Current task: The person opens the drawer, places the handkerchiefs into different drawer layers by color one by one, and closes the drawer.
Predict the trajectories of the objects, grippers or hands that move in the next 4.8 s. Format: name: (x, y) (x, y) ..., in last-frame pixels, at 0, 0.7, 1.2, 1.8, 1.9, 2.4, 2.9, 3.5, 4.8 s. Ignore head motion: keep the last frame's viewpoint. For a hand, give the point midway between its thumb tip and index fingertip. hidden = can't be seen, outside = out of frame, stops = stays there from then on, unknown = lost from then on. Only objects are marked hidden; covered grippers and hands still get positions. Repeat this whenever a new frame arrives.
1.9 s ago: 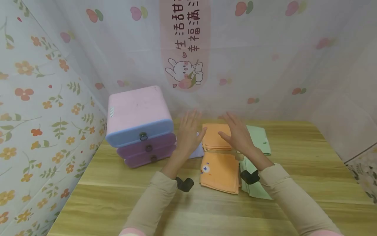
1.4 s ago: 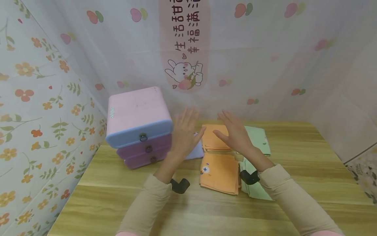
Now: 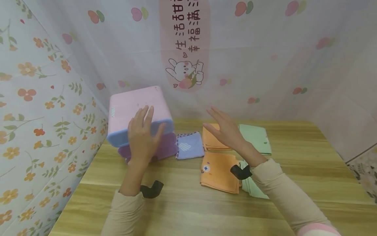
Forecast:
left hand: (159, 115) (141, 116) (129, 118) (119, 122) (119, 122) (120, 125) (121, 130) (121, 131) (119, 132)
right hand: (208, 117) (203, 118) (198, 120) (191, 123) (190, 125) (186, 130) (183, 130) (176, 136) (159, 141)

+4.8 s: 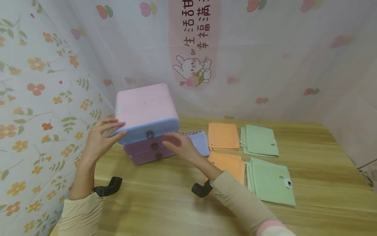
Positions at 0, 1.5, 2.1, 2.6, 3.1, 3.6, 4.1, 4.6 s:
right hand: (165, 140) (156, 138) (152, 137) (149, 137) (150, 137) (151, 137) (152, 140) (153, 145)

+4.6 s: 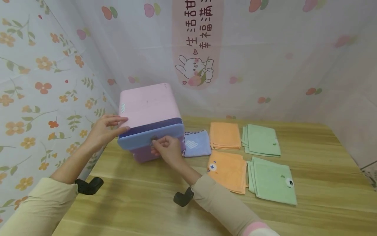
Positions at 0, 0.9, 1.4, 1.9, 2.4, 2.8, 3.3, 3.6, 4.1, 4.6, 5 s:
blue plastic drawer: (151, 135) (152, 140) (153, 142) (153, 143) (154, 145) stops
right hand: (155, 143) (157, 152) (158, 156) (159, 160) (160, 166) (160, 168) (161, 172) (161, 173) (167, 171) (198, 164) (225, 152)

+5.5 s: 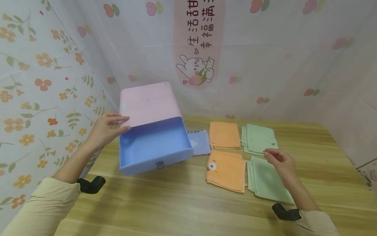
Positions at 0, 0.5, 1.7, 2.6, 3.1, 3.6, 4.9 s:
right hand: (268, 153) (287, 162) (287, 172) (284, 174) unknown

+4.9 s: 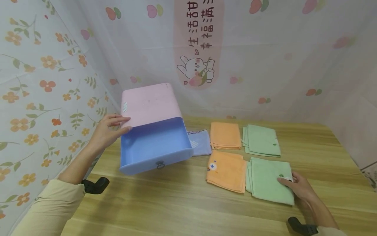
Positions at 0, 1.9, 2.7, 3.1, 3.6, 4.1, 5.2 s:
green handkerchief with cartoon face: (270, 181) (264, 151) (234, 131) (214, 129) (201, 126) (186, 126) (164, 138)
right hand: (283, 175) (277, 144) (244, 123) (222, 119) (210, 116) (194, 115) (171, 126)

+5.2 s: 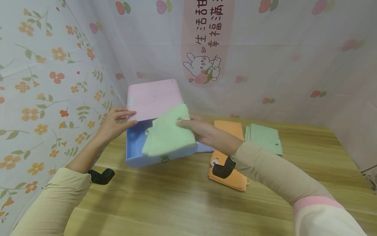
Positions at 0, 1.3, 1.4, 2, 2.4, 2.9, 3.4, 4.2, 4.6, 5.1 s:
green handkerchief with cartoon face: (170, 133) (160, 135) stops
right hand: (177, 122) (170, 131) (170, 133) (172, 127) (173, 121) (176, 114) (191, 108) (257, 102) (276, 114) (282, 129)

